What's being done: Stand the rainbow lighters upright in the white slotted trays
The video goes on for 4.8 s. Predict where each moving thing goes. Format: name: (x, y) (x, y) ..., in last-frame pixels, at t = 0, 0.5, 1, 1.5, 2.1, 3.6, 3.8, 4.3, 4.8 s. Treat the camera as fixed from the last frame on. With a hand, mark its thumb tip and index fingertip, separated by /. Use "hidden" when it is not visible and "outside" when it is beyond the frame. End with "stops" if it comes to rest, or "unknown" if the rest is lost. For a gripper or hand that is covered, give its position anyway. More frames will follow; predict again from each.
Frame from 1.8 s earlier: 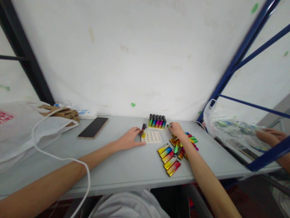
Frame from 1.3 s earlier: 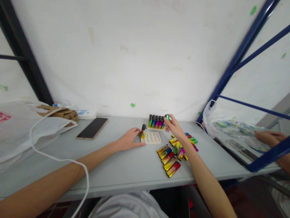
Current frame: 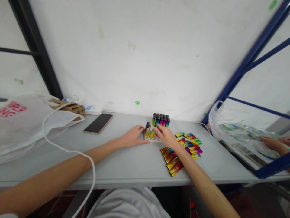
silver and gold lighter: hidden hidden hidden hidden (181, 127) (159, 131) (155, 136) (147, 134) (147, 134)
right hand: (152, 128)/(157, 135) (148, 132)/(151, 135) (145, 136)/(148, 133) (184, 136)/(185, 136) (180, 129)/(182, 129) (156, 125)/(158, 131) (153, 128)/(158, 135) (147, 137)/(151, 139) (179, 123)/(183, 128)

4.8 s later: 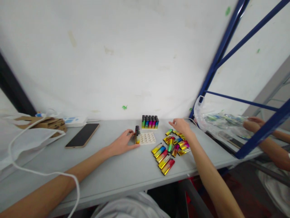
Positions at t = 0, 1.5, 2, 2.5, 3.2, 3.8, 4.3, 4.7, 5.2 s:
green and gold lighter: (169, 132) (154, 127) (146, 130) (142, 131) stops
blue and gold lighter: hidden (177, 132) (177, 132) (177, 132) (177, 132) (177, 132) (177, 132) (170, 127) (157, 118)
right hand: (168, 123)/(172, 126) (152, 120)/(154, 129) (143, 127)/(144, 128) (139, 131)/(143, 128) (153, 130)/(153, 130) (170, 132)/(169, 131) (176, 140)/(176, 139) (170, 128)/(170, 127) (152, 113)/(154, 119)

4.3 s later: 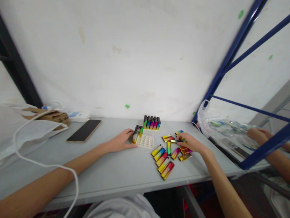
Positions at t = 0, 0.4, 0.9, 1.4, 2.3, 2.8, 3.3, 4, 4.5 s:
white slotted tray: (144, 142) (144, 142) (144, 142) (144, 142) (144, 142) (144, 142) (144, 142) (144, 142) (149, 137)
blue and gold lighter: (179, 133) (173, 129) (159, 119) (154, 128) (147, 134) (141, 131) (141, 133) (141, 133) (142, 130)
blue and gold lighter: (159, 154) (159, 154) (159, 154) (159, 154) (159, 154) (159, 154) (159, 154) (159, 155) (157, 148)
red and gold lighter: (168, 171) (168, 171) (168, 171) (168, 171) (168, 171) (168, 171) (168, 171) (164, 173) (161, 155)
right hand: (178, 143)/(177, 141) (172, 130)/(172, 129) (155, 113)/(156, 120) (149, 126)/(152, 131) (144, 131)/(149, 136) (138, 136)/(144, 138) (175, 131)/(175, 128) (159, 166)/(155, 149) (157, 150)/(155, 140)

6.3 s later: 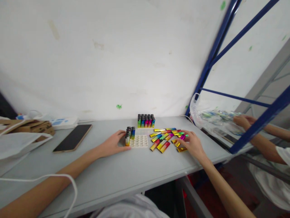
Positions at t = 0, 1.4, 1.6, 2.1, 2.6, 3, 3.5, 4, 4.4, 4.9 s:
magenta and gold lighter: (183, 138) (146, 129) (146, 129) (139, 136) (134, 136) stops
red and gold lighter: hidden hidden hidden hidden hidden hidden (167, 130) (164, 123) (158, 121) (150, 126)
right hand: (176, 138)/(180, 132) (141, 127)/(146, 133) (140, 127)/(146, 133) (136, 130)/(142, 137) (132, 139)/(137, 141) (148, 123)/(152, 129) (165, 130)/(164, 129) (162, 126)/(161, 126) (155, 116)/(157, 123) (146, 116)/(151, 128)

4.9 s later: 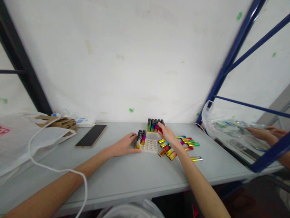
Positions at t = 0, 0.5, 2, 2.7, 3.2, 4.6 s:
red and gold lighter: (160, 130) (159, 132) (144, 143) stops
silver and gold lighter: (162, 140) (162, 140) hidden (163, 140) (158, 133) (155, 129)
right hand: (157, 120)/(161, 132) (155, 125)/(157, 135) (144, 141)/(147, 142) (164, 141)/(161, 140) (154, 129)/(160, 134) (151, 128)/(153, 135)

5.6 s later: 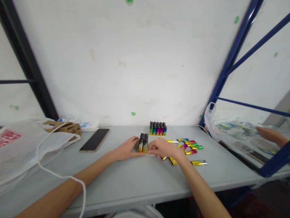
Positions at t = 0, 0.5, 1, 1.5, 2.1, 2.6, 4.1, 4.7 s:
blue and gold lighter: (183, 140) (183, 140) (181, 138) (176, 128) (167, 126) (164, 130) (151, 141) (151, 141)
silver and gold lighter: (172, 141) (172, 141) (172, 141) (172, 141) (172, 141) (172, 141) (172, 141) (167, 133)
right hand: (147, 153)/(152, 155) (179, 132)/(182, 135) (184, 141)/(181, 138) (177, 127)/(178, 128) (165, 118)/(166, 130) (161, 124)/(164, 133) (167, 139)/(165, 138) (166, 134)/(165, 134)

